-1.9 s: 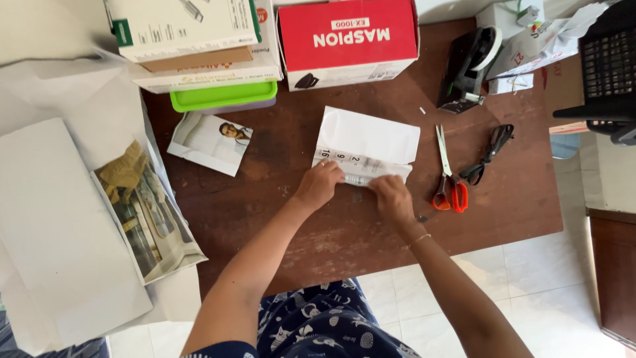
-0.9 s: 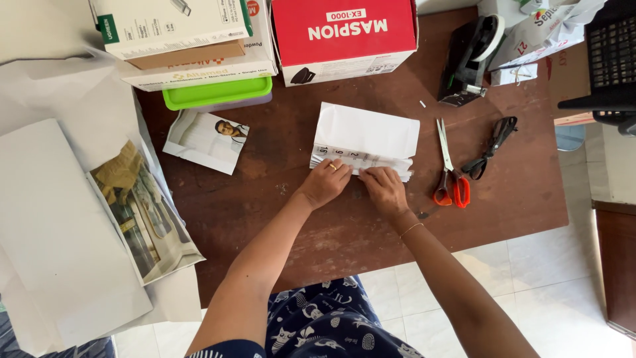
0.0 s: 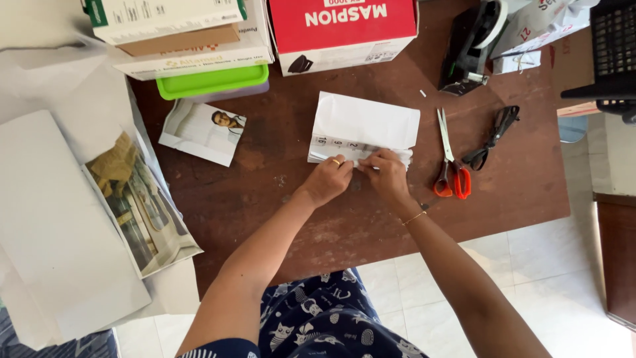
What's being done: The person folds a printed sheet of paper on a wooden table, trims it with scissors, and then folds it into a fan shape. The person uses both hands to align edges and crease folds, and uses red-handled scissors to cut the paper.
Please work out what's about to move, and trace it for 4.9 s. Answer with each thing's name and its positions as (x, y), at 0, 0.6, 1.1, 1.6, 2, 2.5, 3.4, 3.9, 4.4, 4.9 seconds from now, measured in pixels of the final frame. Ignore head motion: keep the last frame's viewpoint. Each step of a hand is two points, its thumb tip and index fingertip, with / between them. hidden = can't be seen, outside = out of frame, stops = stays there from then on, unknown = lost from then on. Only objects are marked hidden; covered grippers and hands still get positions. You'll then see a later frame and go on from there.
white printed calendar sheet: (365, 131) (360, 134) (360, 139) (361, 140) (361, 133) (360, 130) (361, 132) (371, 158) (376, 137) (372, 140)
left hand: (346, 175)/(348, 173) (344, 185)/(346, 167) (318, 190)/(325, 169) (328, 182)/(326, 168) (327, 164)/(333, 158) (344, 161)/(349, 157) (321, 161)/(335, 156) (353, 169)/(353, 164) (357, 106)/(356, 105) (350, 104)/(349, 107)
right hand: (363, 167)/(364, 162) (363, 189)/(356, 167) (388, 197)/(384, 174) (380, 183)/(384, 174) (387, 166)/(379, 160) (360, 162)/(358, 158) (373, 171)/(374, 158) (391, 171)/(390, 165) (393, 113)/(395, 107) (392, 106)/(391, 104)

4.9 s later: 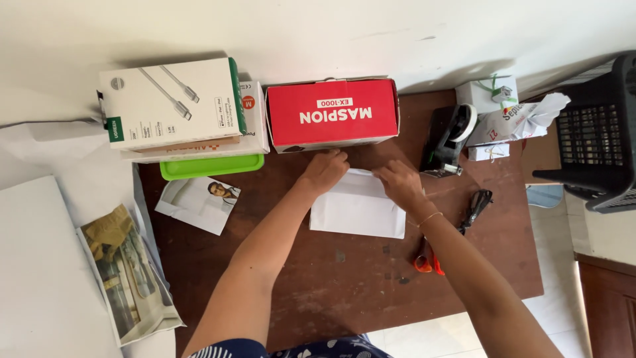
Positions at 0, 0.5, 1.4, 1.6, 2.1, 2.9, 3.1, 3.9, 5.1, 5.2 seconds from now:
white printed calendar sheet: (359, 203) (362, 197) (359, 201) (360, 199) (360, 205) (362, 206) (359, 207) (372, 171) (359, 195) (359, 194)
left hand: (340, 167)/(339, 170) (349, 157)/(348, 162) (336, 176)/(335, 176) (329, 178)/(331, 178) (343, 170)/(349, 165) (350, 179)/(354, 175) (349, 179)/(350, 175) (338, 179)/(343, 174) (331, 223)/(335, 219) (332, 222)/(336, 220)
right hand: (378, 174)/(376, 173) (379, 171)/(380, 163) (393, 182)/(378, 174) (399, 186)/(385, 175) (395, 184)/(398, 182) (370, 179)/(366, 174) (371, 181)/(365, 175) (418, 201)/(409, 188) (368, 237)/(362, 227) (367, 232)/(361, 225)

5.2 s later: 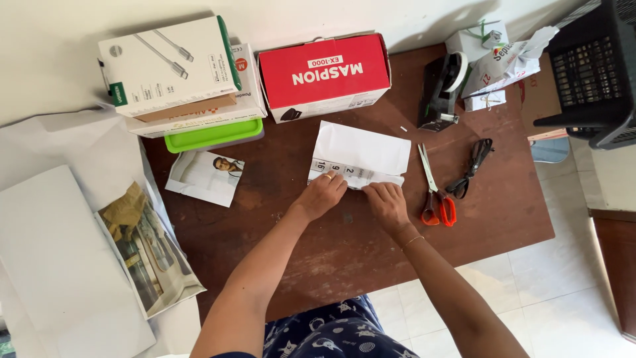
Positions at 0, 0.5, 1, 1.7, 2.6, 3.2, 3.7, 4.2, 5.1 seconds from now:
white printed calendar sheet: (360, 157) (366, 149) (369, 146) (371, 141) (373, 142) (375, 140) (364, 184) (358, 184) (358, 177)
left hand: (336, 188)/(339, 186) (349, 177)/(358, 167) (359, 161)/(367, 154) (360, 154)/(362, 155) (351, 152)/(354, 150) (331, 148)/(335, 143) (342, 171)/(343, 168) (341, 154)/(342, 152) (342, 142)/(341, 146)
right hand: (371, 194)/(365, 187) (377, 175)/(376, 170) (382, 161)/(384, 159) (380, 160)/(382, 156) (406, 167)/(404, 161) (412, 169)/(409, 162) (400, 180)/(402, 172) (385, 164)/(386, 162) (384, 153)/(382, 150)

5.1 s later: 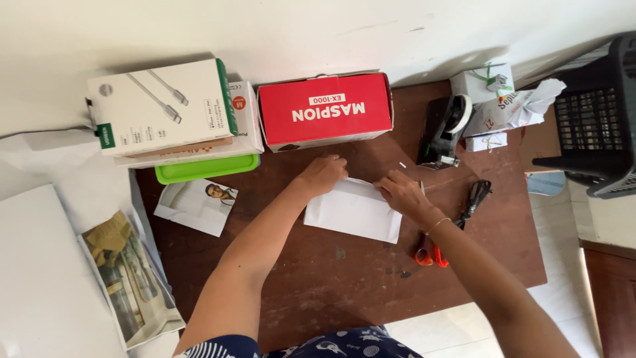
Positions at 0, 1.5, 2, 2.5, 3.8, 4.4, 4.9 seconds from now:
left hand: (339, 174)/(338, 178) (352, 187)/(353, 185) (342, 183)/(348, 184) (329, 180)/(328, 178) (327, 238)/(332, 236) (343, 225)/(361, 223) (348, 240)/(359, 226)
right hand: (380, 188)/(379, 186) (370, 195)/(372, 184) (361, 191)/(363, 186) (378, 201)/(388, 197) (378, 253)/(369, 242) (372, 226)/(372, 224) (365, 241)/(367, 231)

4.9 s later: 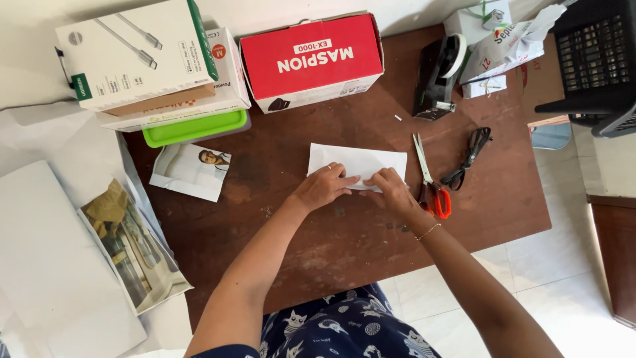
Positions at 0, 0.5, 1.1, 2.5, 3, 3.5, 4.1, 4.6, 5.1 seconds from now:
white printed calendar sheet: (358, 169) (357, 169) (356, 170) (359, 190) (367, 193) (360, 186) (364, 175) (372, 159) (374, 150)
left hand: (349, 194)/(360, 178) (351, 191)/(355, 183) (333, 192)/(346, 185) (317, 183)/(323, 180) (344, 193)/(350, 186) (346, 192)/(356, 180) (352, 185)/(363, 170) (362, 165)/(370, 147) (370, 164)/(370, 155)
right hand: (366, 194)/(368, 184) (367, 193)/(366, 187) (380, 195)/(366, 188) (399, 193)/(397, 186) (393, 204)/(393, 191) (378, 192)/(371, 181) (383, 185)/(371, 168) (385, 174)/(377, 144) (385, 178)/(380, 150)

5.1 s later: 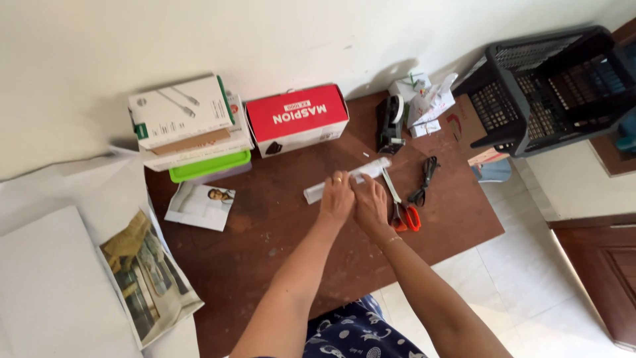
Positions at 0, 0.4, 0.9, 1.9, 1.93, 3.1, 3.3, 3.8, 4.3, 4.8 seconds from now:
white printed calendar sheet: (348, 180) (345, 180) (355, 151) (352, 159) stops
piece of clear tape: hidden hidden hidden (390, 150) (390, 150) (358, 167) (356, 166) hidden hidden hidden
left hand: (347, 194)/(346, 187) (340, 186)/(343, 182) (349, 166)/(351, 153) (349, 170)/(351, 159) (349, 170)/(351, 159) (350, 171)/(354, 161) (350, 171)/(352, 162) (352, 172)/(354, 165) (355, 167)/(353, 160) (359, 170)/(350, 154)
right hand: (359, 199)/(352, 175) (357, 205)/(347, 179) (398, 142)/(399, 142) (392, 158)/(391, 158) (392, 158)/(391, 158) (359, 161)/(359, 163) (360, 160)/(359, 163) (356, 160)/(358, 167) (356, 162)/(357, 169) (354, 160)/(374, 163)

